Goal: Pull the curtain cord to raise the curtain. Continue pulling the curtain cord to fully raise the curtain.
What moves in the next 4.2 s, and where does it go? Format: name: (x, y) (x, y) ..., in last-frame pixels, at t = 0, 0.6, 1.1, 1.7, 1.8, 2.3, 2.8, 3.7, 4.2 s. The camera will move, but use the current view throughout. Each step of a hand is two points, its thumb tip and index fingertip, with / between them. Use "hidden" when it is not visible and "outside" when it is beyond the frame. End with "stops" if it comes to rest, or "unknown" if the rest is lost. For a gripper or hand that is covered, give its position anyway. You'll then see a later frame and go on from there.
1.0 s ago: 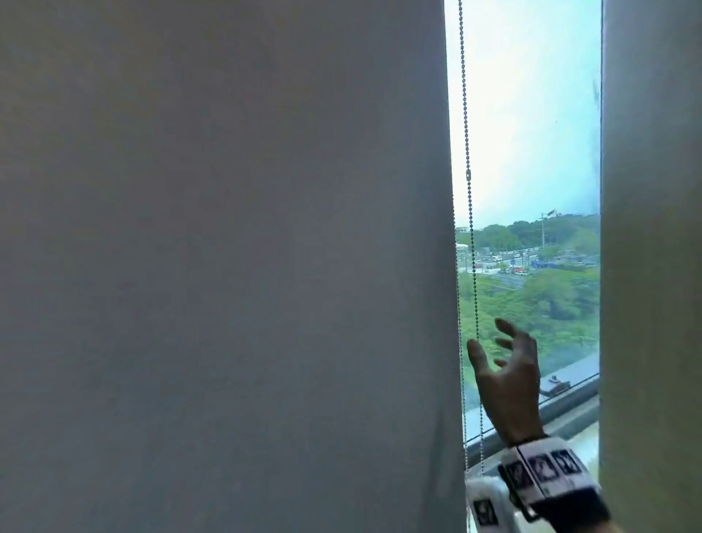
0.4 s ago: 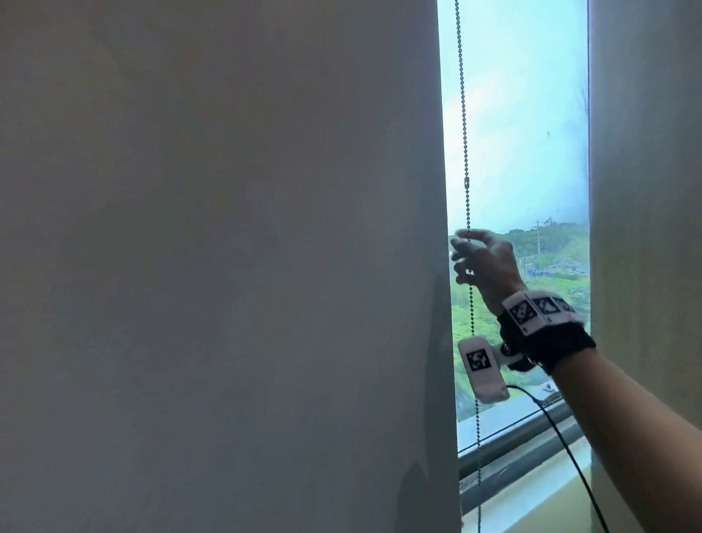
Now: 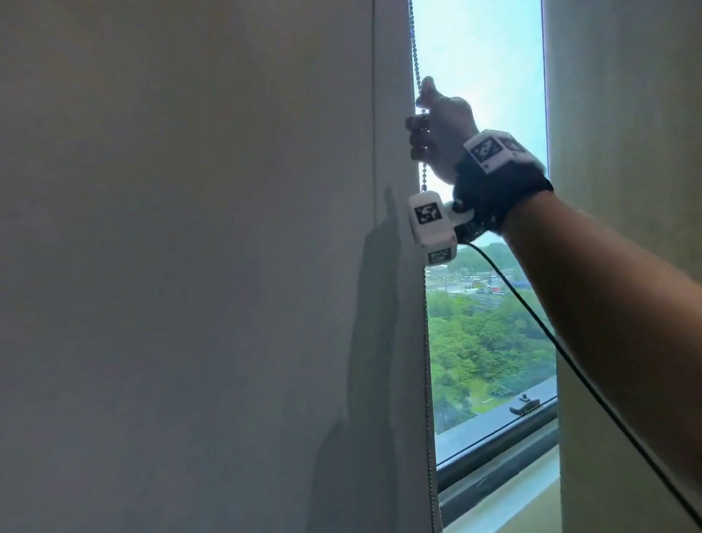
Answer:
beaded curtain cord: (438, 273) (422, 266) (392, 253) (427, 228) (418, 152) (411, 220) (396, 194) (413, 171) (402, 135)
gray roller curtain: (211, 266) (193, 239) (170, 204) (161, 197) (164, 198) (168, 207) (176, 192) (161, 160) (158, 92)

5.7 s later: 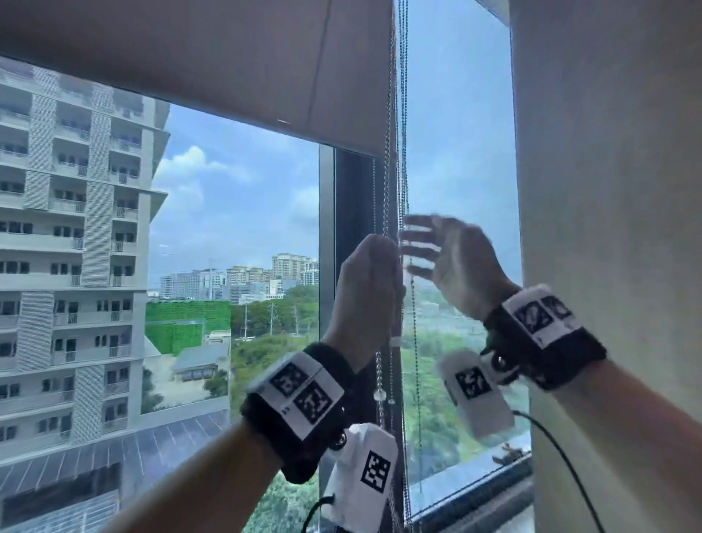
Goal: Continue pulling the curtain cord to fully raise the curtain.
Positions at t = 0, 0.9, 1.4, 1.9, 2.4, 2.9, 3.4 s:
beaded curtain cord: (386, 231) (397, 233) (373, 229) (408, 250) (389, 233) (383, 253) (411, 225)
gray roller curtain: (214, 57) (368, 23) hidden hidden hidden hidden hidden
left hand: (389, 245)/(396, 270) (376, 248)/(404, 272) (379, 232)/(393, 260) (401, 344)/(417, 364) (377, 241)/(413, 262) (381, 269)/(379, 305) (405, 346)/(418, 376)
right hand: (427, 221)/(398, 226) (391, 248)/(385, 264) (411, 244)/(398, 243) (410, 151)/(391, 156) (380, 285)/(372, 321) (425, 192)/(404, 194) (423, 137)/(414, 133)

